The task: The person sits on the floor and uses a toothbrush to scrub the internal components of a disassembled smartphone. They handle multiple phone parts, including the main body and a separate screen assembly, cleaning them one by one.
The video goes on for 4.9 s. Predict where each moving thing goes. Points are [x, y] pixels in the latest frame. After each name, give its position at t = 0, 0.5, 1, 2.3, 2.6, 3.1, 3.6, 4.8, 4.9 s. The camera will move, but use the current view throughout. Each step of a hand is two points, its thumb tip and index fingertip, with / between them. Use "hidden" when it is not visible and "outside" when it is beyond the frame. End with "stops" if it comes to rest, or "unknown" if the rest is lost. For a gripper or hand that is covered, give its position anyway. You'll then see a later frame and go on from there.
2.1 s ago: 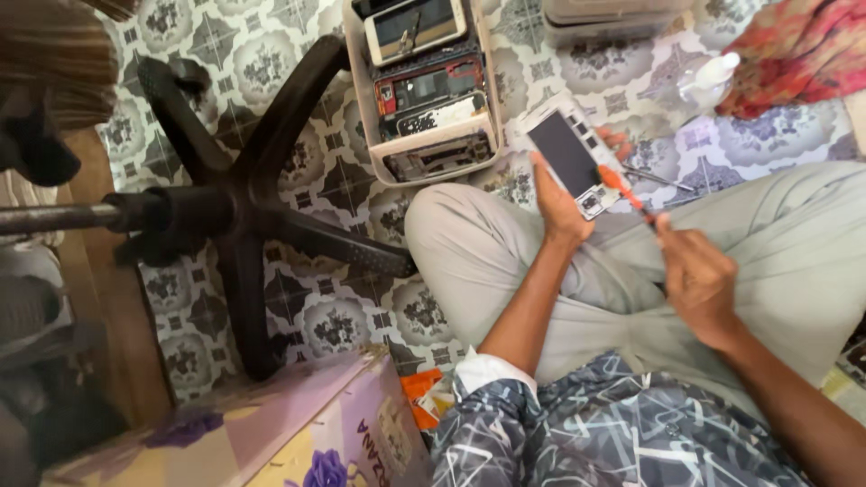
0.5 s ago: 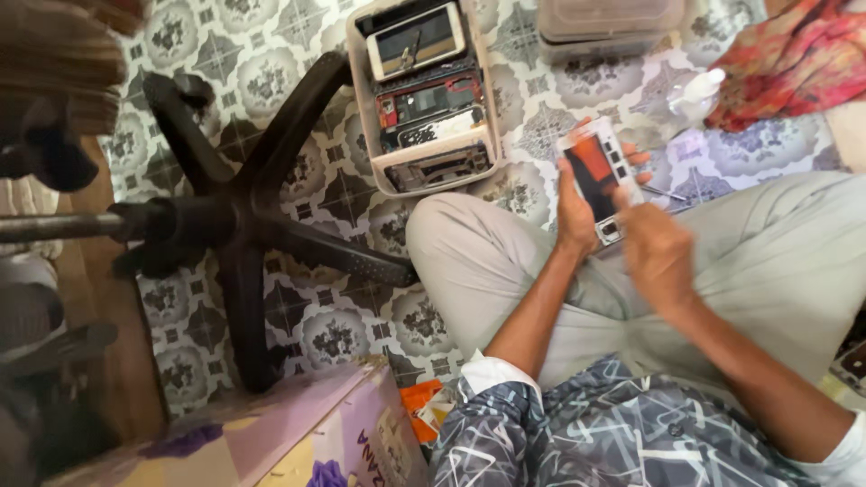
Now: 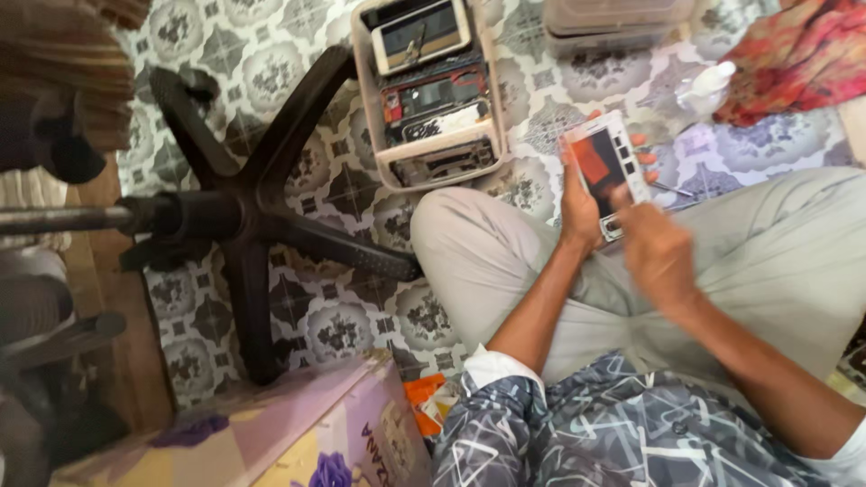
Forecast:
white disassembled smartphone body: [606, 173] [606, 180] [605, 176] [578, 177] [580, 165] [577, 158] [572, 168] [610, 194] [602, 198]
orange toothbrush: [612, 188] [609, 198] [611, 169] [623, 240] [658, 212] [634, 236] [623, 247] [651, 157] [632, 209]
left hand: [556, 156]/[599, 127] [562, 157]/[612, 138] [561, 159]/[616, 137] [524, 159]/[570, 121] [524, 160]/[594, 140] [521, 155]/[584, 134] [522, 154]/[586, 130] [546, 151]/[627, 147] [541, 147]/[625, 144]
right hand: [635, 211]/[623, 202] [638, 214]/[622, 193] [638, 217]/[628, 212] [658, 265]/[641, 241] [675, 252]/[666, 228] [667, 269]/[655, 244] [665, 270]/[650, 247] [693, 193]/[672, 172] [686, 215]/[658, 202]

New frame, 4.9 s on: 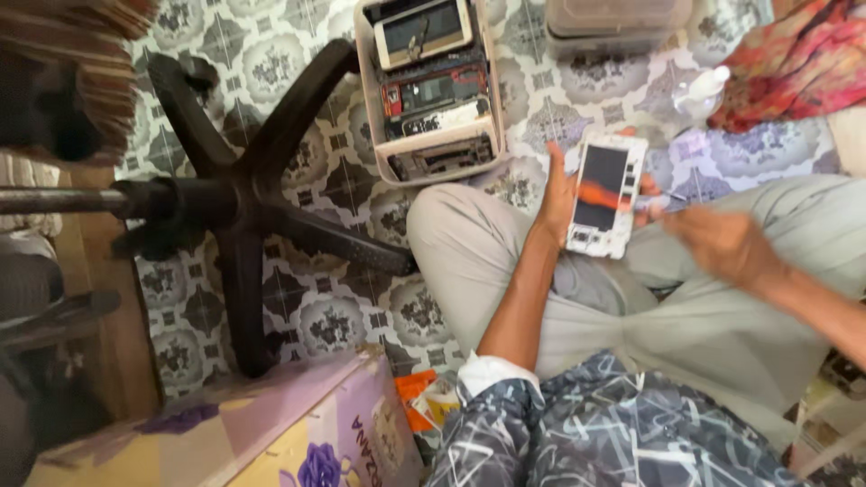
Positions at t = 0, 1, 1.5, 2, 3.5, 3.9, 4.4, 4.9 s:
white disassembled smartphone body: [606, 195] [622, 202] [626, 212] [622, 212] [570, 167] [566, 172] [586, 174] [590, 178]
orange toothbrush: [636, 207] [682, 164] [700, 176] [678, 185] [657, 222] [659, 229] [627, 185] [598, 191]
left hand: [547, 142]/[632, 142] [576, 147]/[659, 173] [585, 150]/[662, 178] [574, 148]/[655, 157] [517, 159]/[569, 127] [512, 159]/[554, 119] [533, 155]/[588, 124] [537, 155]/[582, 119]
right hand: [690, 215]/[662, 200] [720, 205]/[702, 186] [737, 196]/[721, 177] [703, 216]/[700, 213] [681, 265]/[672, 237] [694, 263]/[673, 239] [653, 206]/[641, 176] [627, 213]/[613, 189]

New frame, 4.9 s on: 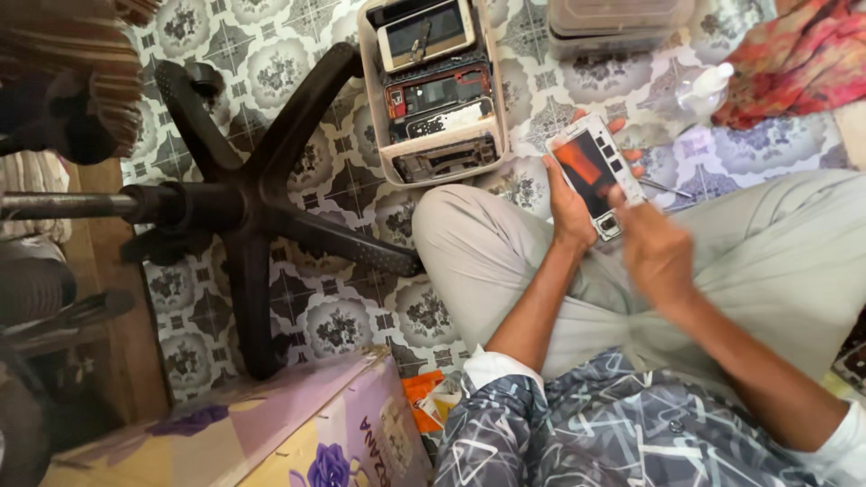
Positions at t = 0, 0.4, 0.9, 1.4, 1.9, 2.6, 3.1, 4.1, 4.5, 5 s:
white disassembled smartphone body: [597, 176] [602, 174] [604, 177] [589, 170] [584, 163] [588, 169] [602, 181] [603, 184] [610, 187] [610, 185]
orange toothbrush: [605, 189] [606, 191] [616, 185] [658, 238] [679, 225] [666, 230] [629, 178] [616, 199] [618, 204] [628, 217]
left hand: [543, 153]/[589, 117] [548, 152]/[589, 120] [554, 153]/[598, 122] [527, 157]/[577, 116] [524, 155]/[570, 117] [533, 153]/[573, 116] [548, 153]/[593, 123] [551, 152]/[598, 127] [552, 154]/[600, 130] [557, 155]/[605, 125]
right hand: [634, 211]/[620, 187] [638, 223]/[623, 199] [642, 225]/[631, 196] [687, 279]/[675, 250] [700, 267]/[690, 238] [692, 267]/[681, 236] [652, 209]/[652, 224] [650, 226]/[632, 203] [643, 230]/[628, 210] [652, 249]/[641, 218]

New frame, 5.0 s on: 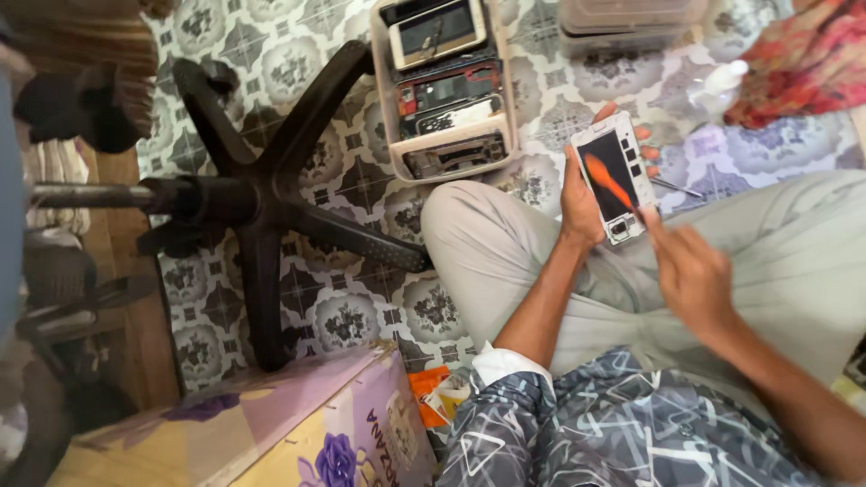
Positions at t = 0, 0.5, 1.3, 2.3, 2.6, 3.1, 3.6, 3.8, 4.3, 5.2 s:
white disassembled smartphone body: [616, 177] [598, 166] [584, 171] [588, 169] [601, 170] [611, 171] [610, 174] [615, 173] [617, 177] [580, 172]
orange toothbrush: [633, 210] [672, 205] [636, 265] [646, 209] [657, 181] [675, 208] [629, 185] [646, 164] [634, 209] [672, 231]
left hand: [562, 148]/[610, 118] [537, 149]/[586, 111] [521, 154]/[556, 112] [530, 154]/[571, 115] [546, 142]/[602, 115] [557, 148]/[603, 112] [550, 147]/[597, 110] [554, 145]/[600, 112] [564, 143]/[607, 115] [520, 154]/[560, 108]
right hand: [658, 242]/[647, 210] [694, 259]/[684, 227] [678, 286]/[664, 259] [679, 245]/[663, 212] [687, 217]/[676, 189] [701, 244]/[692, 212] [655, 206]/[641, 180] [659, 210]/[648, 182] [660, 238]/[643, 208] [694, 274]/[678, 247]

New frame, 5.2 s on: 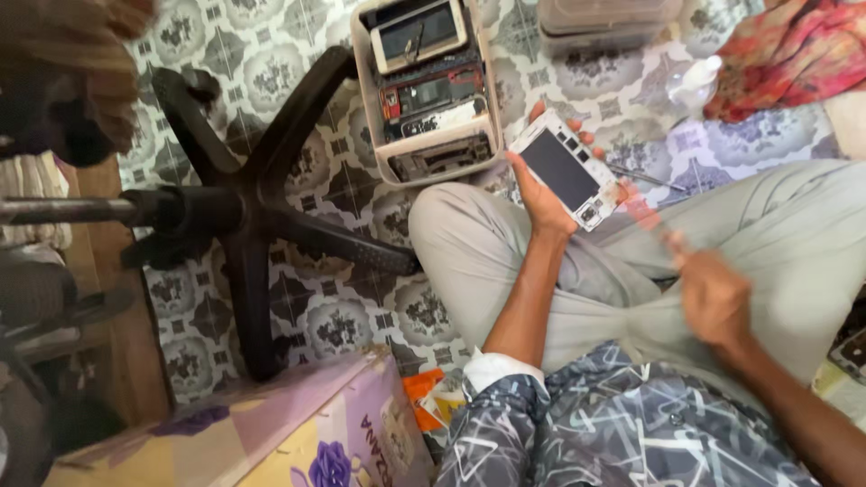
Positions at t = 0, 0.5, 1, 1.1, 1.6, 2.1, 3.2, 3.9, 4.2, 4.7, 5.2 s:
white disassembled smartphone body: [566, 169] [572, 160] [584, 168] [585, 171] [592, 171] [592, 175] [586, 156] [600, 161] [596, 166] [598, 172] [587, 168]
orange toothbrush: [658, 226] [647, 217] [595, 179] [613, 162] [631, 144] [644, 169] [629, 190] [630, 145] [591, 187] [608, 155] [603, 218]
left hand: [505, 152]/[544, 105] [512, 154]/[548, 112] [523, 149]/[571, 107] [521, 150]/[573, 110] [532, 147]/[581, 111] [535, 144]/[583, 109] [525, 147]/[566, 110] [539, 144]/[587, 108] [537, 148]/[586, 108] [540, 141]/[595, 107] [518, 144]/[579, 100]
right hand: [680, 268]/[664, 241] [673, 253]/[665, 225] [633, 196]/[621, 190] [629, 196]/[616, 191] [649, 186]/[640, 176] [671, 203]/[662, 171] [651, 233]/[642, 204] [643, 194]/[633, 163] [639, 201]/[640, 210] [650, 199]/[630, 168] [640, 252]/[622, 218]

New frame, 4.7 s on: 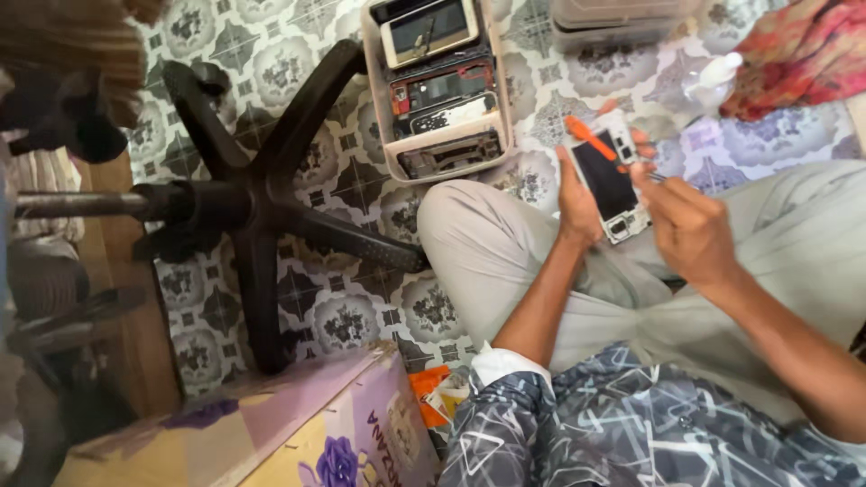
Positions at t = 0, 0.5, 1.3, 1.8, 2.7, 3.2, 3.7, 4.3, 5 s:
white disassembled smartphone body: [609, 177] [598, 173] [583, 170] [591, 169] [616, 179] [615, 178] [612, 182] [597, 175] [572, 167]
orange toothbrush: [620, 161] [614, 224] [647, 240] [682, 229] [626, 202] [616, 193] [635, 183] [643, 224] [637, 256]
left hand: [551, 146]/[607, 111] [528, 148]/[591, 105] [522, 153]/[561, 114] [525, 152]/[574, 113] [557, 149]/[612, 111] [562, 148]/[615, 112] [562, 147]/[617, 119] [539, 149]/[590, 106] [511, 155]/[548, 109]
right hand: [662, 206]/[643, 175] [651, 259]/[633, 224] [690, 269]/[676, 237] [713, 265]/[703, 235] [662, 220]/[646, 189] [662, 220]/[646, 202] [664, 205]/[653, 179] [683, 247]/[663, 215] [685, 282]/[670, 260]

